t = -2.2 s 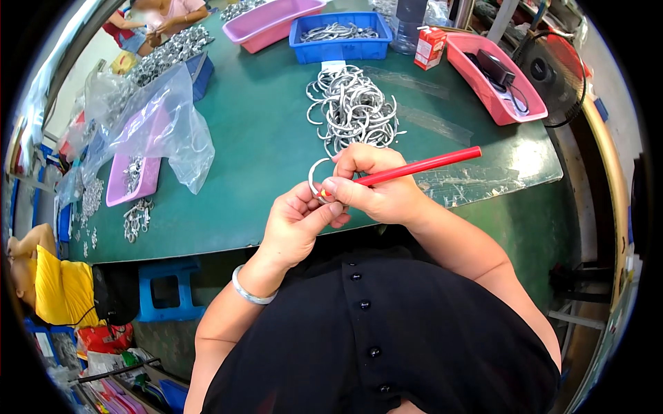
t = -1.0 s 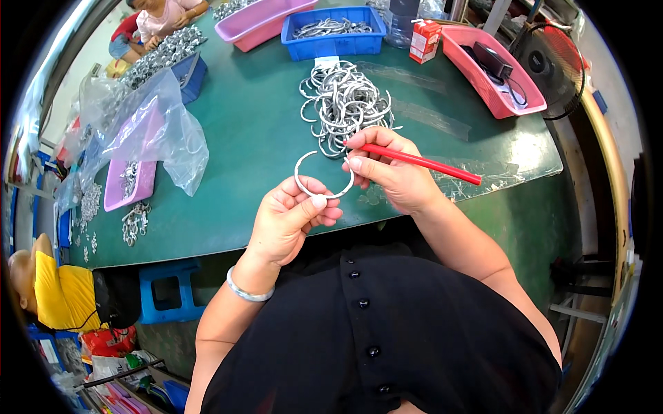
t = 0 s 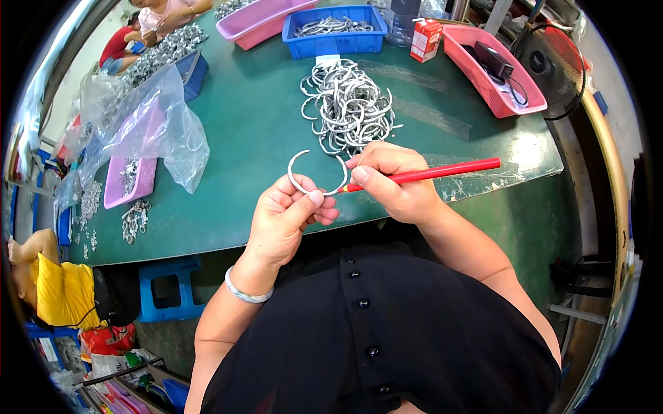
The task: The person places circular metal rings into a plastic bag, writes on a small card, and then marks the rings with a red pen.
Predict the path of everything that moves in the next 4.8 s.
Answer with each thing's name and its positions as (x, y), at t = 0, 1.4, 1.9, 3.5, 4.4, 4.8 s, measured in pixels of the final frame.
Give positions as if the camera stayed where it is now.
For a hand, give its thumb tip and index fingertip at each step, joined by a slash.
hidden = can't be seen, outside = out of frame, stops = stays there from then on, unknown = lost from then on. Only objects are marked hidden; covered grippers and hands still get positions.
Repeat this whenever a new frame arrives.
red marking pencil: (420, 175) (388, 214) (395, 211) (396, 188) (421, 181) (438, 171)
open silver metal ring: (318, 173) (305, 188) (315, 193) (314, 170) (112, 90) (106, 95)
left hand: (316, 190)/(315, 191) (313, 192)/(313, 172) (312, 198)/(307, 177) (311, 192)/(318, 183) (114, 106)/(111, 104) (112, 105)/(114, 104)
right hand: (355, 174)/(361, 179) (347, 188)/(344, 176) (354, 189)/(356, 174) (346, 167)/(342, 142) (381, 153)/(376, 136) (402, 140)/(400, 123)

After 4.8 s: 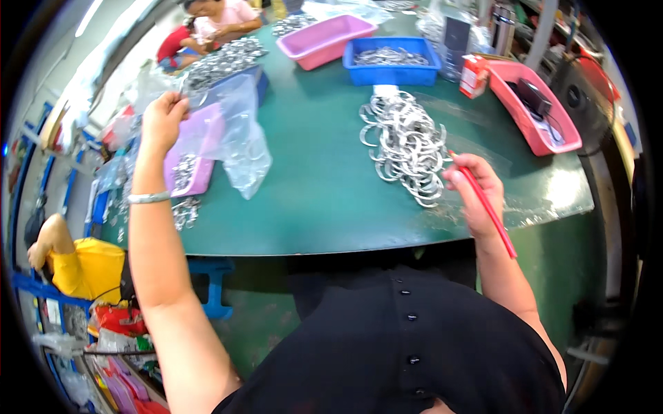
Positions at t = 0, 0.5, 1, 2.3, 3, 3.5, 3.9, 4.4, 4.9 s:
red marking pencil: (484, 203) (486, 202) (485, 203) (499, 214) (496, 214) (493, 213) (494, 214) (462, 195) (441, 194)
open silver metal ring: hidden hidden hidden hidden (373, 148) (373, 154) (371, 153) (363, 159) (391, 198)
left hand: (192, 95)/(193, 95) (176, 100)/(185, 93) (180, 102)/(188, 97) (391, 137)/(390, 149) (367, 135)/(357, 143) (368, 137)/(355, 142) (369, 152)/(354, 149) (369, 160)/(368, 173) (387, 186)/(395, 209)
right hand: (457, 173)/(456, 157) (458, 173)/(455, 160) (458, 175)/(455, 162) (476, 184)/(475, 171) (473, 183)/(472, 172) (469, 183)/(466, 172) (472, 182)/(468, 173) (425, 171)/(420, 156) (398, 177)/(388, 176)

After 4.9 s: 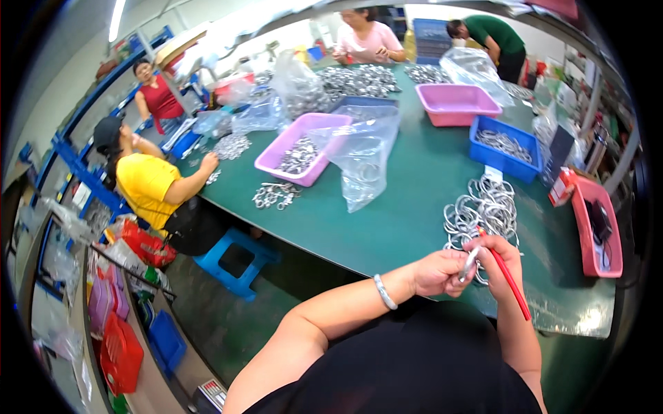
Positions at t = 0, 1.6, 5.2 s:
red marking pencil: (507, 274) (447, 271) hidden
open silver metal ring: (469, 264) (396, 244) hidden
left hand: (470, 253)/(468, 274) (386, 249)/(392, 252) unknown
right hand: (480, 249)/(474, 246) (428, 258)/(427, 247) unknown

